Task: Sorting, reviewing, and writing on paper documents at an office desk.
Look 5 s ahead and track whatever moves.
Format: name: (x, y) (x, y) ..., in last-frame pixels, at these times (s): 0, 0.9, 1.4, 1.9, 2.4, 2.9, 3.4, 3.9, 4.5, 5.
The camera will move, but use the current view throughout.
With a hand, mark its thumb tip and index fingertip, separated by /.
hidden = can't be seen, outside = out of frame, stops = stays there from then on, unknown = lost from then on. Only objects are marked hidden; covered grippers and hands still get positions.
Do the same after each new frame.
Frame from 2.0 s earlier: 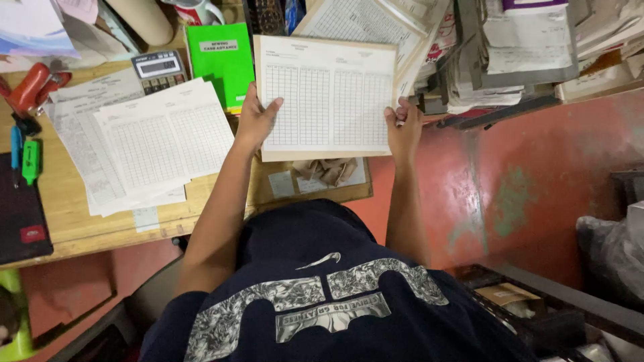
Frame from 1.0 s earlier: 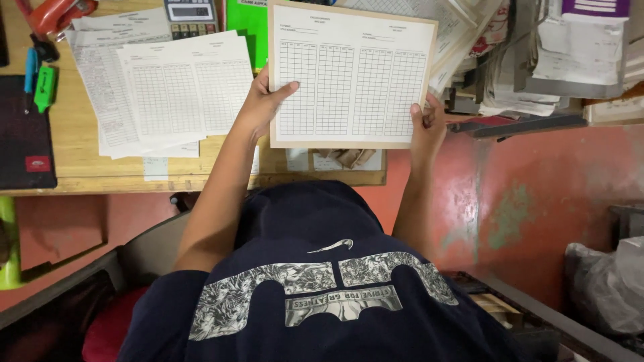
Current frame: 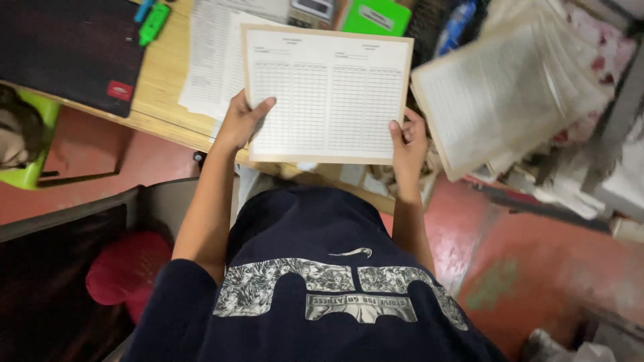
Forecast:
printed form on tan backing board: (327, 97) (162, 65) (243, 78) (254, 76) (248, 70) (244, 63) (244, 64) (255, 66) (239, 51) (234, 53)
red stapler: hidden outside outside outside outside outside outside outside (354, 3) (344, 3)
left hand: (277, 97)/(272, 87) (113, 46)/(123, 46) (197, 53)/(201, 56) (211, 48)/(221, 51) (205, 40)/(217, 45) (205, 37)/(210, 40) (201, 31)/(213, 32) (216, 41)/(223, 40) (185, 15)/(195, 5) (182, 20)/(193, 14)
right hand: (394, 121)/(407, 108) outside outside outside outside outside outside/(313, 12) outside/(322, 11) (366, 18)/(347, 41) (354, 17)/(342, 41)

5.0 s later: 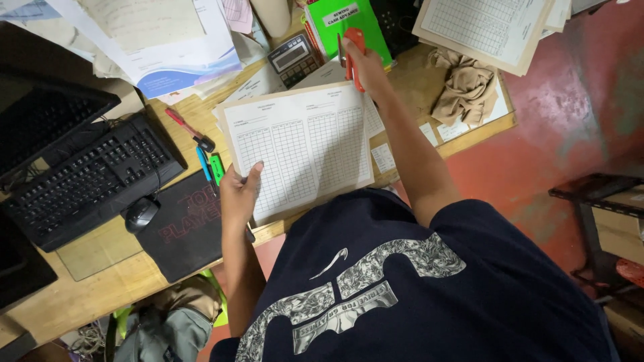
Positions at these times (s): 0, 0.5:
printed form on tan backing board: (298, 151) (189, 164)
red stapler: (353, 57) (377, 84)
left hand: (259, 165)/(255, 152) (167, 207)/(159, 200)
right hand: (343, 40)/(345, 62) (359, 72)/(376, 73)

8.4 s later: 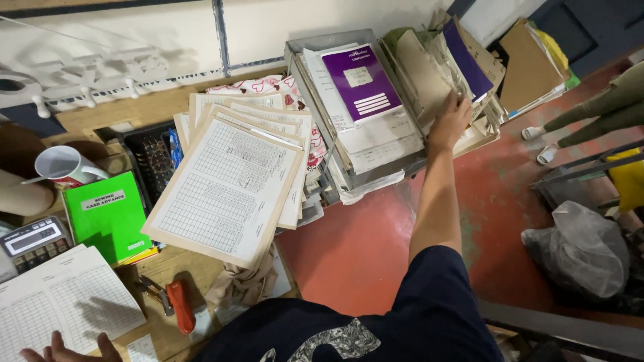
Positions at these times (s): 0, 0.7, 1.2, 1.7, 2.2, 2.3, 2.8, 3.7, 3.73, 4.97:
left hand: (104, 332)/(53, 334) (113, 329)/(67, 329) (116, 330)/(71, 329) (116, 330)/(73, 329) (117, 330)/(73, 328) (118, 329)/(75, 327) (118, 332)/(75, 332) (120, 330)/(77, 327) (120, 330)/(77, 326) (105, 333)/(64, 333)
right hand: (453, 103)/(453, 94) (442, 112)/(450, 89) (430, 106)/(440, 88) (434, 106)/(435, 80) (435, 103)/(450, 101) (435, 104)/(448, 102) (441, 109)/(446, 97) (424, 85)/(423, 85) (423, 83)/(423, 85) unknown

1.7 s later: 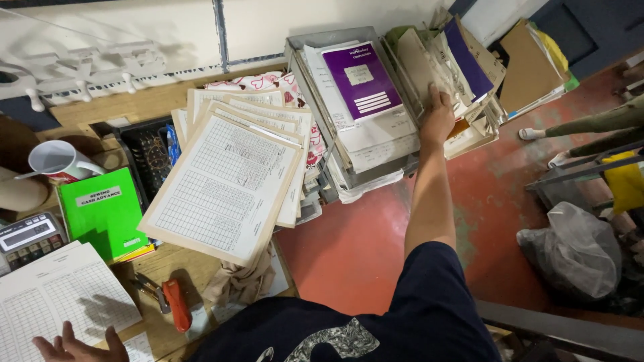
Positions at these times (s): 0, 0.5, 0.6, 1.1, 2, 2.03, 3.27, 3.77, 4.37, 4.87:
stack of white printed forms: (60, 304) (60, 304) (60, 304) (60, 304) (60, 304) (60, 304) (60, 304) (60, 304) (75, 307) (69, 316)
plain tan cardboard sheet: (420, 66) (420, 66) (420, 66) (420, 66) (424, 66) (423, 64) hidden (301, 141) (208, 216) (208, 216)
left hand: (111, 328)/(67, 326) (112, 328)/(68, 325) (113, 326)/(70, 324) (114, 330)/(70, 330) (115, 328)/(71, 324) (116, 328)/(71, 324) (100, 331)/(58, 331) outside outside outside
right hand: (435, 106)/(436, 80) (436, 103)/(451, 101) (435, 104)/(449, 102) (441, 110)/(447, 98) (425, 84)/(424, 85) (424, 83)/(424, 84) unknown

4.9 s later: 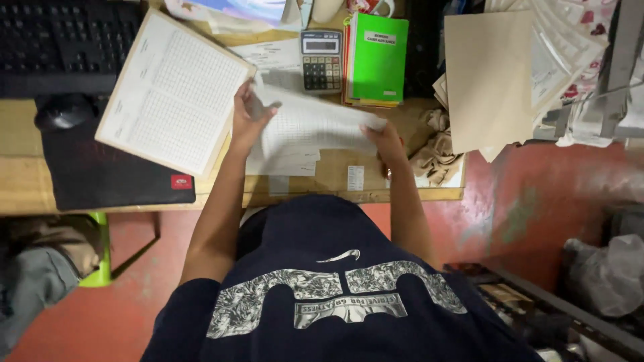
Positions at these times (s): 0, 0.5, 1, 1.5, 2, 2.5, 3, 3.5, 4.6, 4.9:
stack of white printed forms: (314, 119) (311, 132) (299, 130) (309, 118) (312, 124) (436, 123) (478, 163) (457, 123) (439, 119) (440, 118)
plain tan cardboard sheet: (489, 80) (489, 80) (489, 80) (489, 80) (489, 80) (489, 80) (485, 65) (418, 105) (454, 125) (454, 124)
left hand: (280, 110)/(250, 83) (272, 136)/(264, 129) (263, 136)/(260, 125) (277, 123)/(269, 111) (282, 121)/(278, 115) (398, 47)/(390, 31) (429, 58)/(436, 32) (413, 99)/(398, 102) (430, 98)/(426, 85) (431, 101)/(430, 87)
right hand: (357, 126)/(365, 117) (359, 134)/(372, 133) (346, 134)/(350, 126) (346, 135)/(351, 128) (353, 139)/(360, 132) (482, 162)/(482, 160) (509, 198)/(502, 193) (504, 143)/(510, 137) (481, 138)/(484, 144) (477, 135)/(483, 140)

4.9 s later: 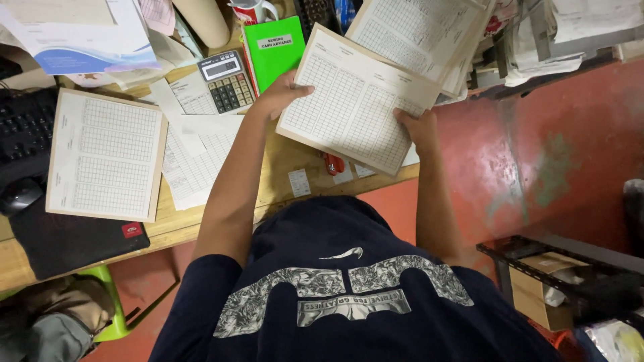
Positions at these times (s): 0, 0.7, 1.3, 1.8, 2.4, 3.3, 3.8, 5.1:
red stapler: (333, 164) (333, 164) (333, 164) (333, 164) (333, 164) (333, 164) (333, 117) (289, 56)
stack of white printed forms: (356, 102) (359, 100) (360, 104) (360, 104) (361, 101) (212, 129) (190, 155) (227, 160)
plain tan cardboard sheet: (354, 105) (359, 103) (361, 106) (361, 106) (361, 103) (202, 134) (176, 156) (217, 160)
left hand: (316, 90)/(315, 77) (317, 93)/(314, 75) (320, 96)/(316, 75) (321, 98)/(317, 78) (315, 98)/(312, 77) (178, 157)/(175, 143) (165, 185)/(158, 172) (190, 188)/(169, 211)
right hand: (387, 108)/(404, 111) (399, 109)/(412, 106) (417, 114)/(422, 120) (415, 114)/(421, 121) (414, 110)/(432, 111) (310, 114)/(315, 123) (322, 117)/(340, 110) (278, 45)/(280, 57)

